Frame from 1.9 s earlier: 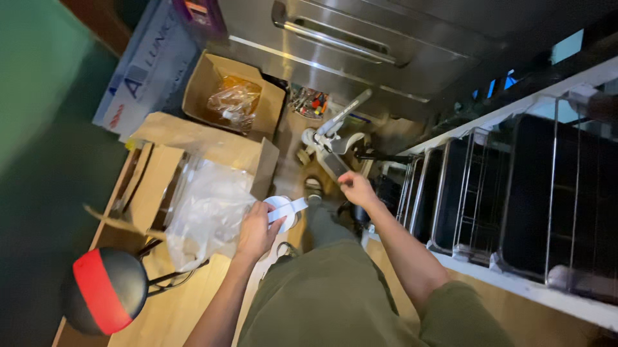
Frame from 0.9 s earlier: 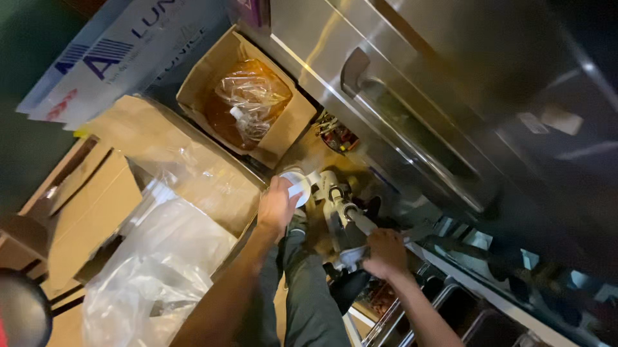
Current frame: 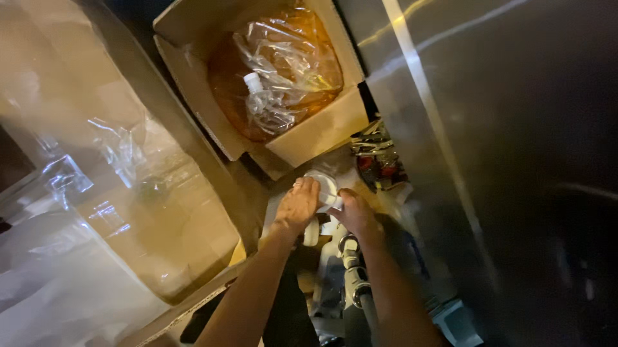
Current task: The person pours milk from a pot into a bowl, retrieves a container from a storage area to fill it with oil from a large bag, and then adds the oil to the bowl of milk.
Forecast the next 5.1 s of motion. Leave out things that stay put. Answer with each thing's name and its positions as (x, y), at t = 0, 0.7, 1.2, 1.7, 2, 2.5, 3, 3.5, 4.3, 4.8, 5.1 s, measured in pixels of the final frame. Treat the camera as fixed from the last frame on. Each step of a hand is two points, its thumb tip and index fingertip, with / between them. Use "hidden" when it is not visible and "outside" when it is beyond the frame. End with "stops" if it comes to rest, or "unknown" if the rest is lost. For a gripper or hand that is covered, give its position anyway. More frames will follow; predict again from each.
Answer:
white-rimmed oil jug: (322, 195) (322, 196) (328, 199) (326, 179) (328, 183) (327, 181) (330, 182) (327, 183) (322, 187) stops
round white jug lid: (320, 188) (322, 192) (323, 194) (292, 180) (293, 175) (294, 208) (287, 188) (279, 186) stops
small white spout cap: (252, 81) (252, 81) (252, 81) (252, 81) (252, 81) (252, 81) (252, 81) (252, 81) (254, 90) (279, 95) (290, 101)
left hand: (320, 202)/(316, 192) (315, 193)/(310, 179) (320, 196)/(314, 192) (297, 184)/(294, 191) (297, 187)/(297, 183) (298, 219)/(298, 214) (290, 196)/(294, 195) (304, 224)/(296, 224) (304, 233)/(302, 227) (313, 201)/(304, 197) (314, 196)/(310, 191)
right hand: (329, 212)/(338, 197) (318, 215)/(324, 210) (318, 214)/(333, 215) (311, 195)/(316, 198) (313, 201)/(317, 203) (320, 206)/(330, 207) (318, 206)/(330, 211) (316, 212)/(326, 216) (263, 113)/(276, 102) (296, 115)/(286, 99) (308, 109)/(299, 107)

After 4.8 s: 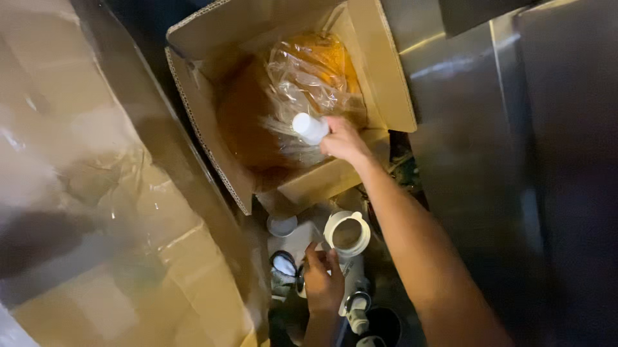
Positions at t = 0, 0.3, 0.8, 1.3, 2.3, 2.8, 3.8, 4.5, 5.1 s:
clear plastic bag of oil: (293, 99) (300, 99) (309, 114) (307, 111) (300, 110) (302, 113) (302, 111) (301, 110) (293, 110)
small white spout cap: (304, 124) (323, 134) (349, 196) (335, 190) (322, 176) (324, 184) outside outside hidden
left hand: (331, 251)/(318, 244) (335, 247)/(327, 239) (324, 254)/(319, 248) (342, 225)/(320, 218) (311, 178)/(330, 190) (335, 183)/(319, 188) outside outside outside
right hand: (323, 150)/(311, 130) (346, 148)/(334, 144) (370, 176)/(350, 175) (352, 165)/(332, 164) (341, 160)/(328, 155) (336, 154)/(327, 156) (338, 163)/(331, 166) (336, 166)/(329, 172) (329, 155)/(320, 154)

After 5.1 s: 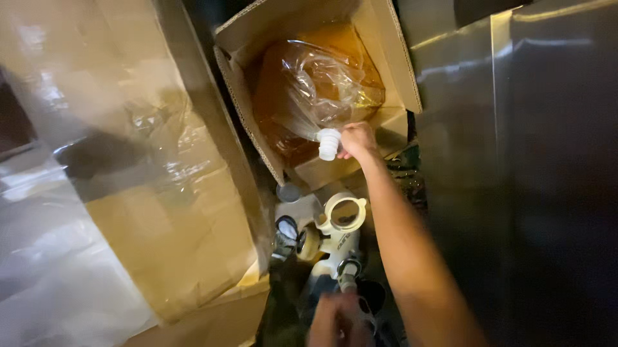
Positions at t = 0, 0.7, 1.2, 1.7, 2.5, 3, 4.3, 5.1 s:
white-rimmed oil jug: (345, 212) (339, 191) (339, 189) (338, 188) (343, 176) (335, 177) (344, 203) (339, 198)
clear plastic bag of oil: (317, 89) (326, 95) (331, 97) (327, 97) (318, 95) (317, 93) (327, 133) (327, 130)
left hand: (344, 333)/(312, 305) (340, 212)/(318, 188) (346, 205)/(317, 177) (346, 207)/(338, 171) (349, 200)/(342, 171) (345, 199)/(342, 172) (333, 212)/(334, 190) (349, 216)/(340, 194)
right hand: (345, 135)/(337, 133) (363, 135)/(348, 135) (356, 166)/(347, 170) (356, 176)/(349, 174) (308, 121)/(341, 98) (316, 100)/(323, 111) (345, 134)/(353, 153) (355, 137)/(365, 156)

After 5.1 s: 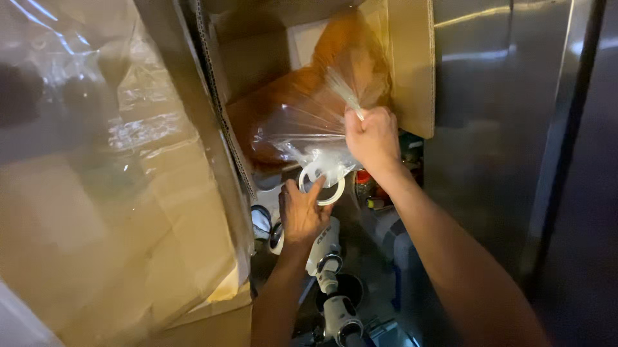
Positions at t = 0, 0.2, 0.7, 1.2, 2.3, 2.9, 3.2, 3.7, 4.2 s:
white-rimmed oil jug: (323, 184) (323, 186) (323, 194) (328, 200) (327, 215) (323, 217) stops
clear plastic bag of oil: (314, 101) (312, 106) (318, 117) (319, 123) (331, 142) (331, 146) stops
left hand: (331, 205)/(323, 180) (330, 205)/(322, 184) (331, 206)/(319, 194) (332, 208)/(319, 198) (326, 218)/(321, 211) (324, 215)/(319, 210) (324, 219)/(322, 209) (324, 220)/(320, 217) (323, 223)/(319, 215)
right hand: (350, 111)/(359, 135) (357, 124)/(358, 149) (358, 146)/(361, 168) (352, 161)/(357, 187) (354, 189)/(362, 218) (353, 198)/(355, 223) (352, 203)/(358, 230) stops

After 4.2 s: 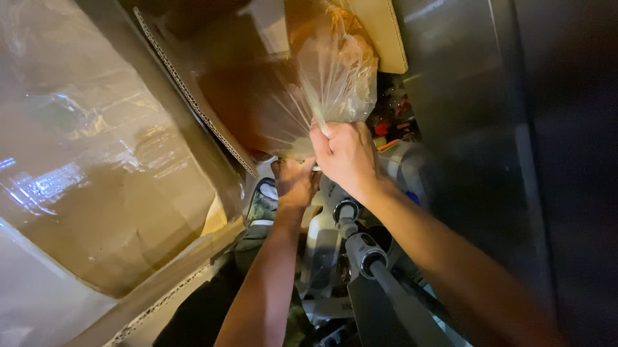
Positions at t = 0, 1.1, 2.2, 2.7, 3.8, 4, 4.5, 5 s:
white-rimmed oil jug: (315, 168) (318, 173) (318, 175) (319, 172) (316, 144) (308, 131) (306, 126) (297, 131)
clear plastic bag of oil: (295, 85) (302, 91) (301, 97) (297, 93) (289, 65) (282, 49) (271, 41) (260, 32)
left hand: (321, 172)/(315, 165) (325, 175)/(317, 170) (320, 182)/(312, 178) (321, 180)/(313, 169) (319, 170)/(316, 156) (316, 160)/(314, 142) (316, 159)/(316, 128) (308, 153)/(311, 139)
right hand: (317, 122)/(334, 152) (312, 136)/(333, 157) (314, 139)/(337, 162) (313, 131)/(335, 154) (320, 84)/(339, 103) (305, 66)/(324, 79) (291, 61)/(304, 72) (289, 114)/(312, 124)

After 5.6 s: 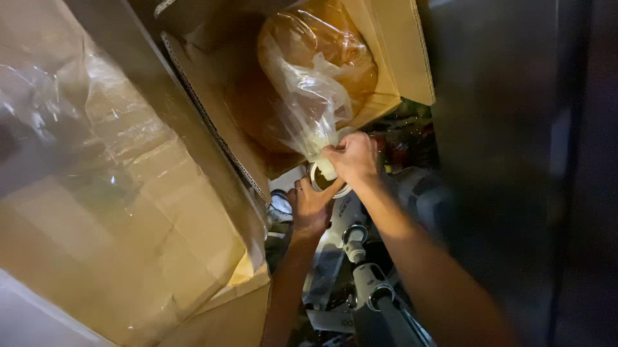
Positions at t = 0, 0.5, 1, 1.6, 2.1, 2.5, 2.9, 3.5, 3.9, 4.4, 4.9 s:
white-rimmed oil jug: (329, 179) (349, 194) (333, 210) stops
clear plastic bag of oil: (307, 80) (306, 85) (304, 76) (291, 73) (289, 65) (289, 65) (289, 65) (289, 65) (289, 65) (289, 65) (286, 57)
small white spout cap: hidden hidden hidden hidden hidden hidden (101, 262) (186, 184) (227, 147) (267, 111) (246, 107)
left hand: (333, 183)/(345, 171) (347, 198)/(338, 180) (334, 231)/(318, 210) (314, 256)/(309, 241) outside outside/(77, 312) (109, 274)/(111, 255) (172, 250)/(161, 242) outside (273, 111)/(262, 118) (253, 105)/(239, 102)
right hand: (327, 148)/(334, 155) (320, 147)/(328, 142) (303, 102)/(316, 109) (272, 87)/(278, 95) (251, 115)/(271, 96) (64, 230)/(117, 137) outside/(45, 194) (241, 184)/(262, 174) (291, 164)/(294, 168) (279, 99)/(288, 91) (264, 101)/(256, 92)

